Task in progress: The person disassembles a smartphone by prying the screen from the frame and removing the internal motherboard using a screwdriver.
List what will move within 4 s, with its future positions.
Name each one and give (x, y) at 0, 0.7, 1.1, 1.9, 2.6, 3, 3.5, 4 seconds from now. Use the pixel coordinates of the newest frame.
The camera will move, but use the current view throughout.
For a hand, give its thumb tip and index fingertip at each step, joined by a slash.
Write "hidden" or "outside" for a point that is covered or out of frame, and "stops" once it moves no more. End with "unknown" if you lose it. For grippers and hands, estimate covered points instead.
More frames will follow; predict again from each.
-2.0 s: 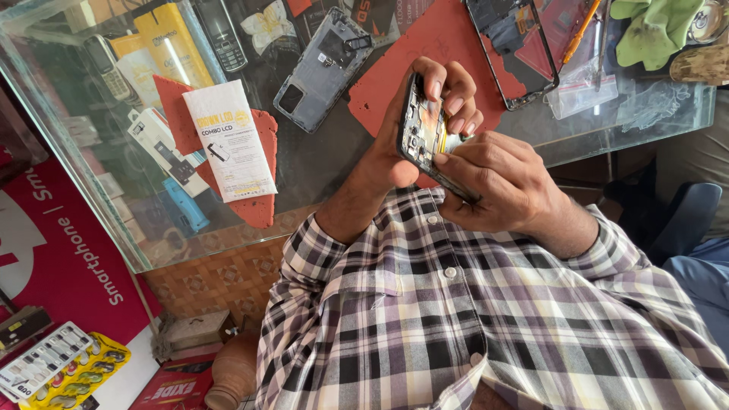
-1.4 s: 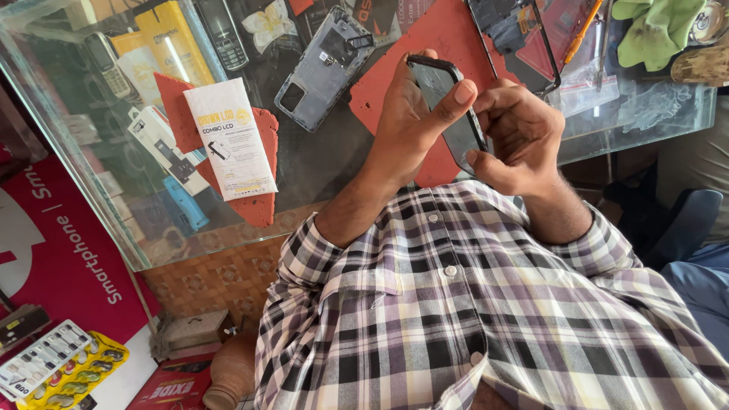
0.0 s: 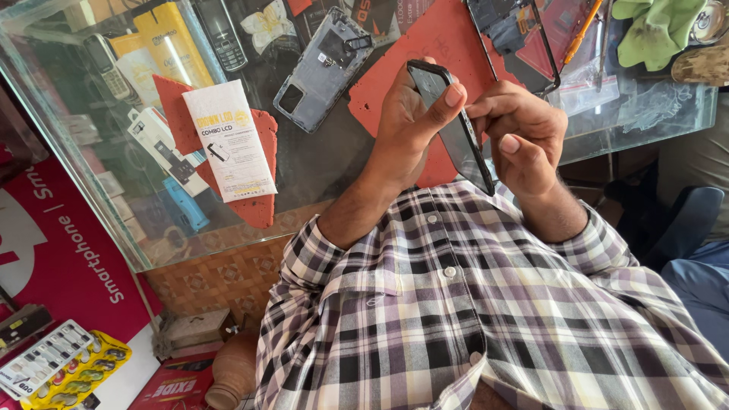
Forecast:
opened smartphone body: (456, 123) (450, 124) (446, 111) (435, 119) (437, 109) stops
left hand: (454, 91)/(446, 75) (451, 94)/(433, 68) (412, 86)/(408, 75) (425, 129)/(421, 115) (428, 75)/(422, 90) (434, 73)/(423, 88) (439, 70)/(428, 86) (440, 68)/(429, 86)
right hand: (508, 142)/(474, 110) (475, 142)/(470, 107) (456, 116)/(467, 100) (445, 112)/(448, 102) (455, 90)/(455, 94) stops

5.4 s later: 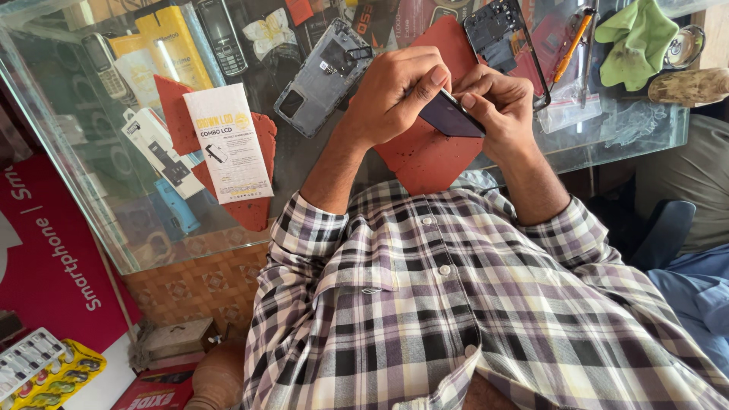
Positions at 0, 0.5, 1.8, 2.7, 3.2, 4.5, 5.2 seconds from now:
opened smartphone body: (444, 113) (440, 107) (437, 88) (444, 115) (447, 113) (448, 118) (452, 116)
phone motherboard: hidden hidden (415, 50) (450, 79) (454, 80) (454, 85) (460, 90)
left hand: (445, 73)/(436, 90) (427, 60)/(431, 83) (431, 114)/(429, 50) (450, 124)/(455, 84) (455, 123)/(456, 84) (432, 110)/(451, 92) (446, 116)/(458, 97)
right hand: (464, 99)/(460, 103) (477, 129)/(456, 91) (441, 129)/(445, 107) (466, 100)/(478, 91) (464, 104)/(471, 96) (495, 88)/(507, 69) (490, 77)/(507, 81)

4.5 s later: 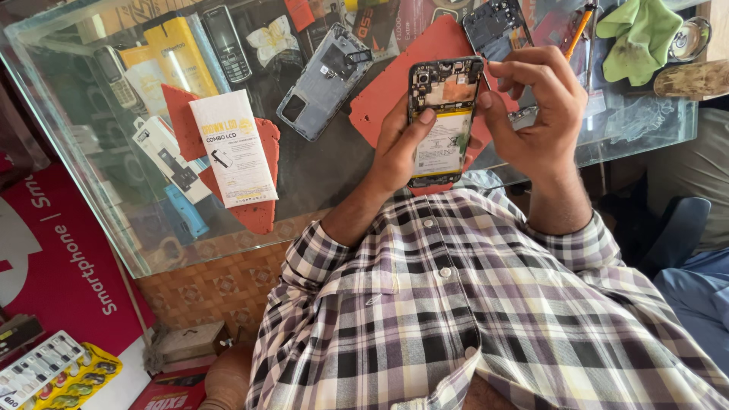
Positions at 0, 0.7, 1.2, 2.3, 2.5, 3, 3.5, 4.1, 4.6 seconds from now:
opened smartphone body: (442, 120) (446, 117) (446, 122) (439, 131) (441, 136) (443, 147) (447, 150) (449, 152) (450, 154)
phone motherboard: (447, 87) (453, 91) (451, 93) (486, 143) (493, 151) (501, 162) (506, 164) (510, 168) (513, 171)
left hand: (426, 112)/(446, 93) (439, 117)/(451, 98) (440, 119)/(447, 93) (439, 164)/(425, 98) (443, 180)/(425, 105) (447, 197)/(421, 115) (454, 200)/(423, 113) (463, 202)/(426, 110) (467, 208)/(428, 110)
right hand: (488, 88)/(498, 68) (482, 77)/(498, 81) (462, 97)/(477, 71) (507, 117)/(519, 128) (515, 120)/(527, 134) (523, 126)/(536, 142) (526, 130)/(540, 144) (509, 144)/(539, 145) (507, 154)/(543, 146)

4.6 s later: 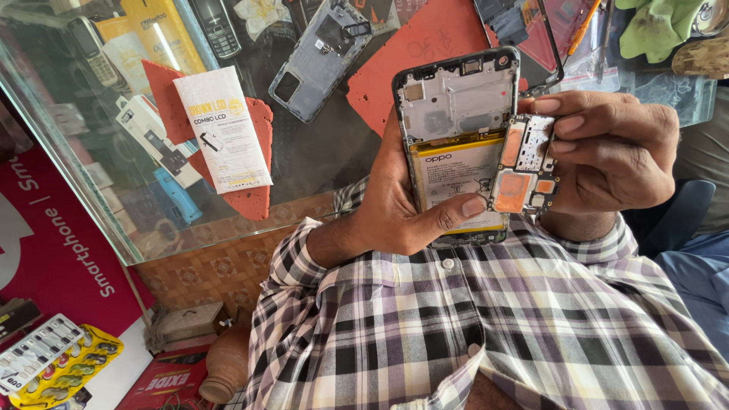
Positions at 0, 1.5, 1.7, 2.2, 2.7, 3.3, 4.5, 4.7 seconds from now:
opened smartphone body: (457, 146) (460, 139) (458, 132) (453, 135) (449, 132) (449, 136) stops
phone motherboard: (525, 164) (530, 151) (520, 123) (509, 141) (514, 151) stops
left hand: (474, 204)/(433, 96) (497, 158)/(487, 153) (485, 144)/(469, 153) (477, 158)/(449, 168) (486, 173)/(460, 169) (485, 177)/(459, 169) stops
right hand: (519, 145)/(559, 136) (505, 145)/(518, 120) (575, 116)/(577, 90) (552, 166)/(559, 149) (554, 167)/(565, 154) (554, 169)/(565, 163) (552, 167)/(561, 158) (554, 167)/(565, 156)

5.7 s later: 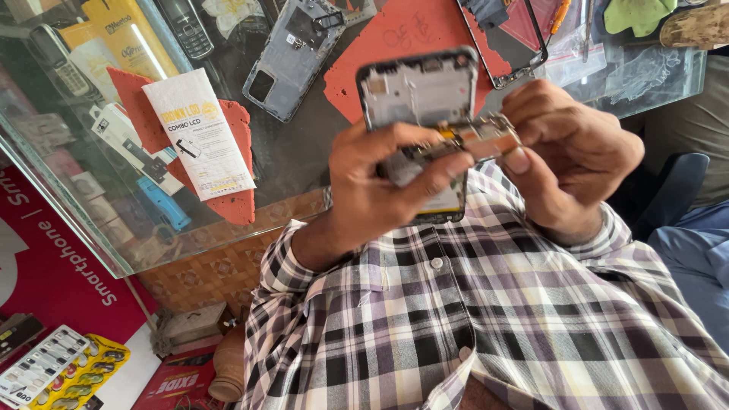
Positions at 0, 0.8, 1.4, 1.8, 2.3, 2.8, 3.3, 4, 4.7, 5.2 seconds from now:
opened smartphone body: (420, 131) (384, 121) (396, 143) (394, 144) (391, 143) (393, 146) (394, 146) (397, 147) (403, 151) (409, 150)
phone motherboard: (467, 142) (404, 101) (438, 154) (437, 158) (436, 155) (438, 160) (438, 161) (437, 154) (437, 152) (444, 154)
orange screwdriver: (560, 16) (591, 88) (616, 146) (611, 143) (603, 134) (609, 136) (608, 135) (605, 134) stops
left hand: (460, 167)/(443, 147) (407, 120)/(401, 132) (437, 169)/(415, 171) (442, 171)/(426, 169) (440, 168)/(423, 172) (441, 176)/(427, 175) (440, 175)/(425, 178) (436, 173)/(418, 174) (436, 172)/(411, 184) (440, 173)/(413, 186)
right hand: (520, 149)/(519, 134) outside (576, 150)/(588, 123) (576, 143)/(587, 117) (574, 142)/(581, 116) (579, 140)/(588, 113) (577, 143)/(584, 117) (574, 146)/(583, 117) (578, 138)/(586, 109) (582, 144)/(586, 113)

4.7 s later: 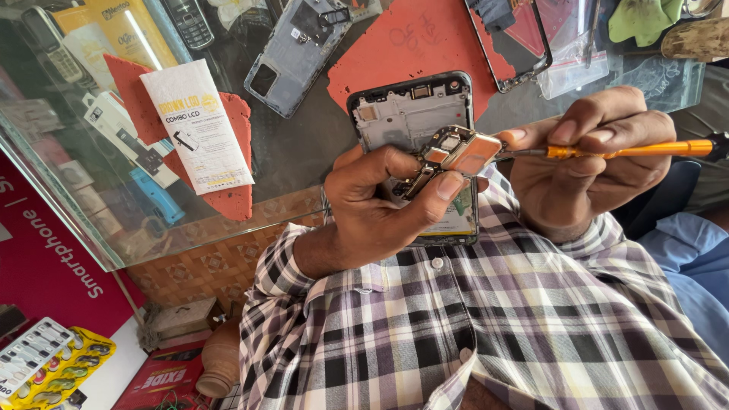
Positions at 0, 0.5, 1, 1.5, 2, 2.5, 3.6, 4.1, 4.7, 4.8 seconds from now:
opened smartphone body: (418, 157) (424, 157) (424, 153) (429, 155) (425, 154) (427, 156) (432, 157) stops
orange screwdriver: (624, 150) (621, 150) (614, 137) (610, 125) (610, 139) (609, 143) (609, 141) (608, 152) stops
left hand: (451, 180)/(424, 191) (456, 181)/(426, 193) (463, 178)/(443, 186) (469, 183)/(446, 182) (466, 179)/(437, 190) (468, 181)/(438, 192) (470, 183)/(438, 190) (462, 187)/(437, 192) stops
right hand: (593, 152)/(601, 124) (596, 158)/(601, 127) (608, 148)/(600, 114) (621, 134)/(589, 109) (599, 145)/(599, 116) (592, 143)/(595, 119) (611, 148)/(602, 118) (596, 148)/(592, 126) (592, 144)/(590, 120) (593, 144)/(589, 120)

